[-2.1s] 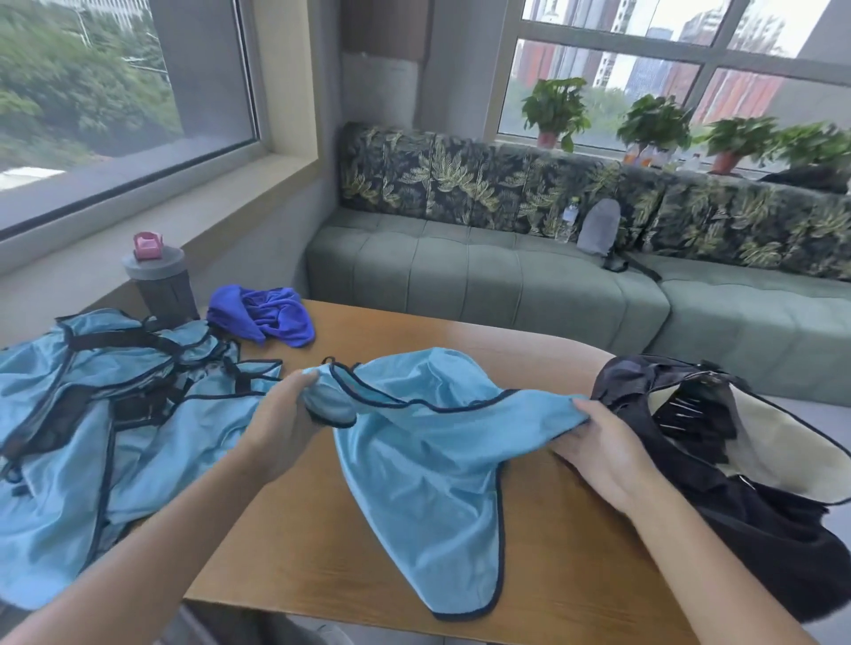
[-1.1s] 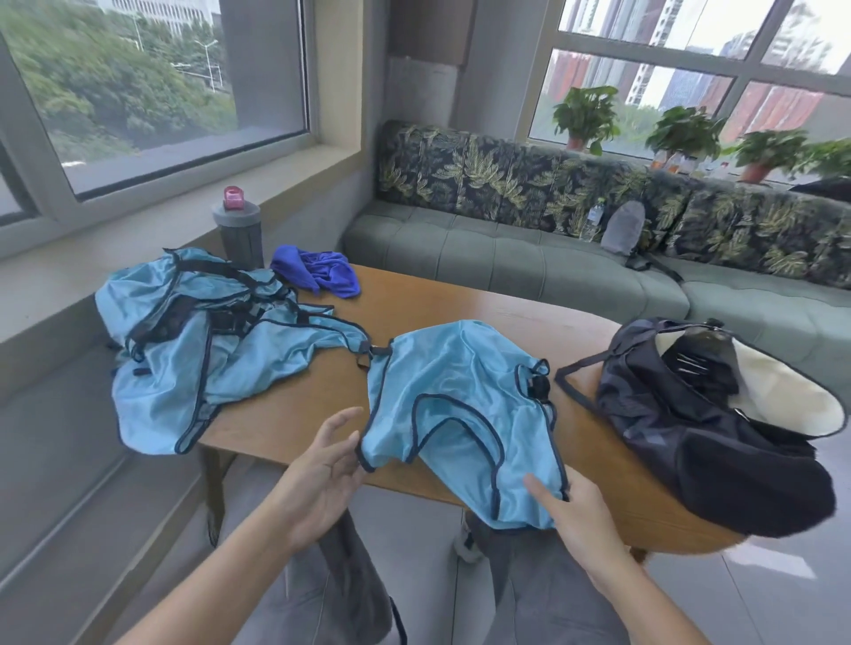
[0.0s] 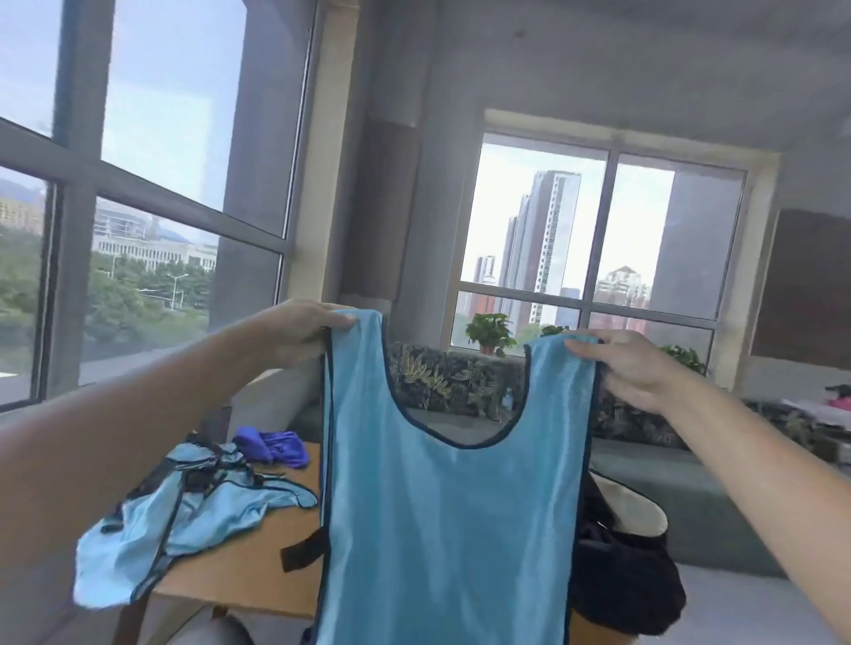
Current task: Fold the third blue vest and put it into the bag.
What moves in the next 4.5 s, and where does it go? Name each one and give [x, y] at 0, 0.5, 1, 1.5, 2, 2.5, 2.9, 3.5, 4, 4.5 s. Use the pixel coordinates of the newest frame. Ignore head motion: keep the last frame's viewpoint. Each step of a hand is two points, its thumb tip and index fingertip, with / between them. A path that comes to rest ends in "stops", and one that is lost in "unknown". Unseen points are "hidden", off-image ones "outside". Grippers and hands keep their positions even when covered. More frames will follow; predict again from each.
light blue vest with black trim: [452, 532] [444, 526] [445, 553] [435, 591] outside outside [391, 632] outside [395, 625] [398, 570]
left hand: [353, 329]/[372, 335] [345, 317]/[340, 323] [333, 351]/[333, 354] [336, 379]/[333, 378] [340, 440]/[350, 435] [347, 463]/[353, 459] [323, 502]/[334, 500] [313, 548]/[314, 558] [375, 517]/[369, 499] [376, 475]/[375, 462]
right hand: [562, 346]/[557, 342] [597, 357]/[589, 349] [583, 386]/[584, 383] [567, 419]/[564, 424] [550, 464]/[516, 452] [494, 481]/[475, 474] [470, 512]/[462, 511] [461, 566]/[451, 550] [435, 525]/[435, 511] [433, 482]/[434, 473]

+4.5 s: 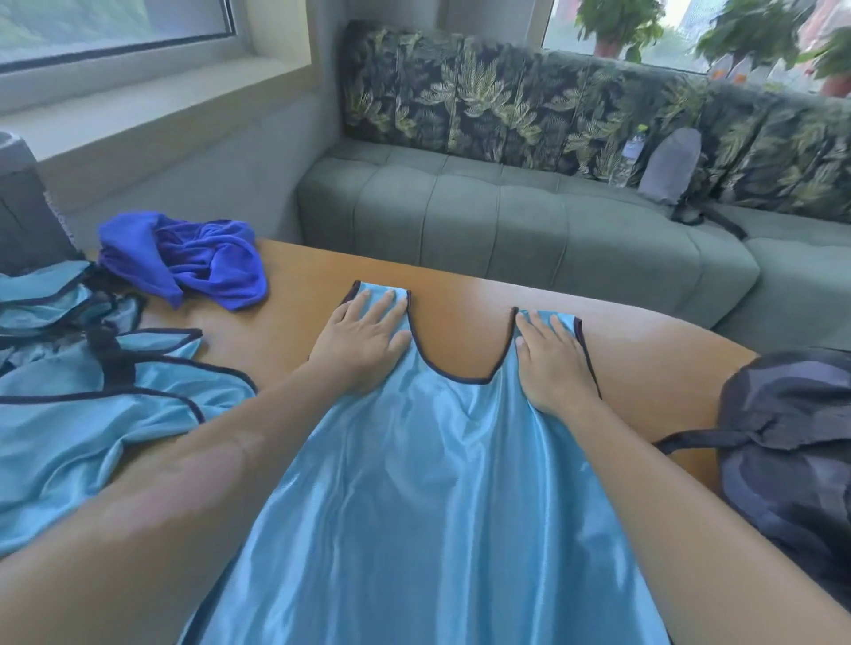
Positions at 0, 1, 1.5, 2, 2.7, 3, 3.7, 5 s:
light blue vest with black trim: [445, 505] [437, 489] [424, 550] [398, 602] outside outside outside outside
left hand: [402, 326]/[402, 293] [378, 375]/[364, 333] [374, 471]/[359, 408] [249, 606]/[275, 487] outside outside outside [128, 386]/[120, 394]
right hand: [523, 338]/[524, 314] [536, 408]/[550, 378] [538, 496]/[551, 449] [558, 614]/[566, 532] outside outside outside [835, 512]/[788, 484]

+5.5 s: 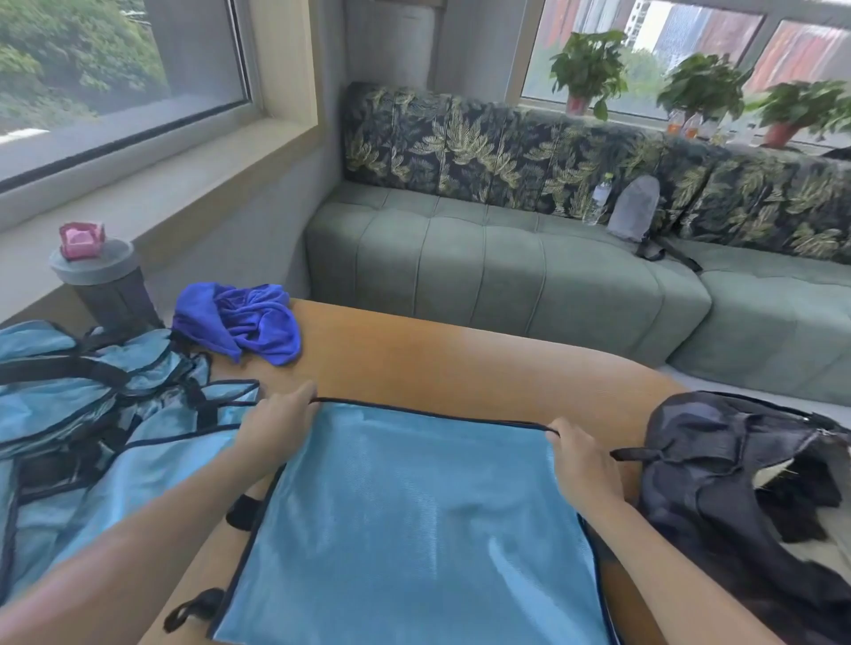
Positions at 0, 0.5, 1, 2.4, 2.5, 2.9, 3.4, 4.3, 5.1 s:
light blue vest with black trim: [423, 525] [419, 529] [454, 436] [439, 517] [437, 513] [435, 524] [444, 542] [426, 539] [430, 521]
left hand: [317, 403]/[306, 406] [331, 405]/[332, 392] [302, 325]/[303, 315] [271, 562]/[298, 550] [297, 587]/[316, 576] outside [289, 600]/[291, 607] [373, 477]/[367, 439] [374, 473]/[365, 424]
right hand: [554, 430]/[554, 444] [541, 436]/[539, 430] [616, 342]/[615, 346] [587, 627]/[579, 580] [595, 581]/[584, 550] [567, 483]/[557, 474] outside/[486, 639] [340, 429]/[333, 409] [395, 363]/[400, 336]

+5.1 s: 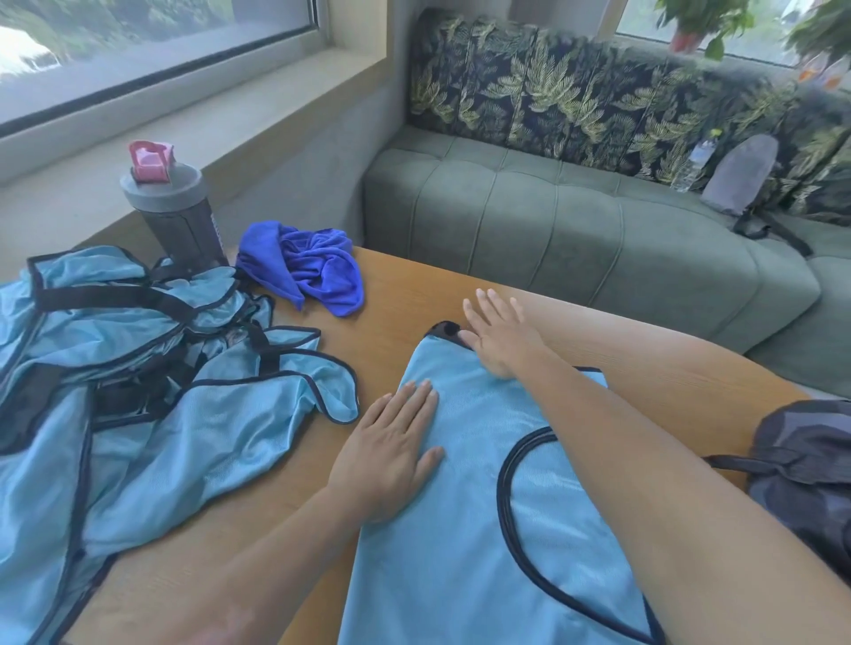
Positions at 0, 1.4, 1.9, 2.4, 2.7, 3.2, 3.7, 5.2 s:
light blue vest with black trim: [492, 499] [493, 489] [494, 484] [494, 484] [494, 484] [494, 485] [501, 532] [527, 641]
left hand: [439, 442]/[431, 389] [439, 442]/[434, 388] [440, 442]/[433, 388] [440, 444]/[433, 388] [439, 443]/[432, 389] [440, 443]/[432, 389] [432, 431]/[439, 384] outside
right hand: [464, 327]/[470, 298] [439, 337]/[438, 338] [441, 337]/[437, 332] [429, 349]/[428, 328] [428, 342]/[431, 334] [436, 326]/[439, 328] [506, 418]/[496, 417] outside

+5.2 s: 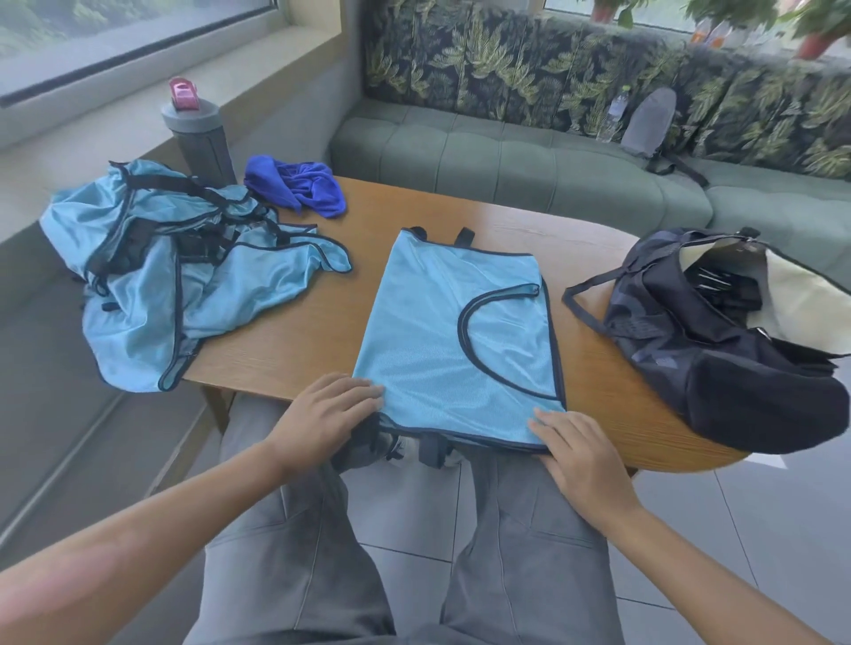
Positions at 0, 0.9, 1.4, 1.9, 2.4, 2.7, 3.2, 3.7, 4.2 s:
light blue vest with black trim: [465, 346] [477, 310] [476, 313] [454, 351] [459, 351] [462, 368] [458, 327] [465, 325] [469, 330]
left hand: [366, 402]/[377, 403] [419, 241]/[415, 240] [432, 316]/[405, 296] [414, 300]/[422, 276] [381, 419]/[419, 389] [410, 422]/[409, 413] [421, 287]/[410, 305] [424, 289]/[410, 302] [412, 307]/[409, 303]
right hand: [548, 455]/[537, 424] [546, 269]/[549, 272] [433, 286]/[421, 277] [468, 321]/[472, 289] [505, 453]/[497, 381] [511, 431]/[504, 414] [499, 298]/[508, 316] [512, 337]/[518, 307] [520, 345]/[528, 313]

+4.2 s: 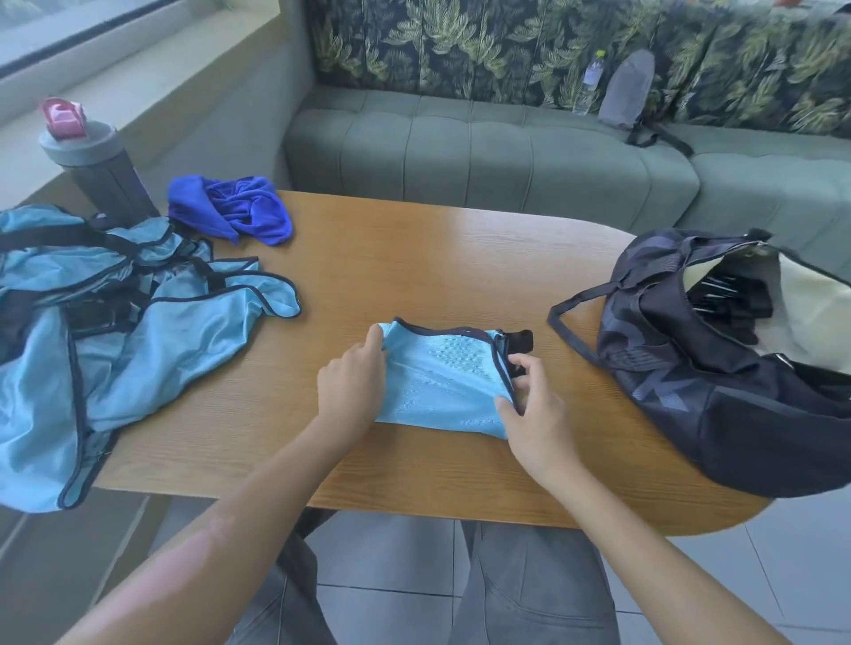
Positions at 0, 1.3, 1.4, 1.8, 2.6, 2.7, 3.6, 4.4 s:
light blue vest with black trim: [441, 379] [456, 406] [452, 426] [440, 451] [430, 407] [429, 407] [442, 404] [451, 390]
left hand: [373, 354]/[369, 350] [421, 475]/[445, 418] [411, 517]/[440, 438] [395, 499]/[427, 466] [407, 385]/[390, 390] [404, 381]/[388, 390] [434, 389]/[433, 344] [446, 382]/[439, 359]
right hand: [503, 394]/[509, 356] [480, 494]/[483, 409] [481, 524]/[482, 429] [493, 484]/[486, 474] [463, 389]/[468, 388] [460, 382]/[470, 383] [467, 369]/[482, 334] [493, 389]/[481, 407]

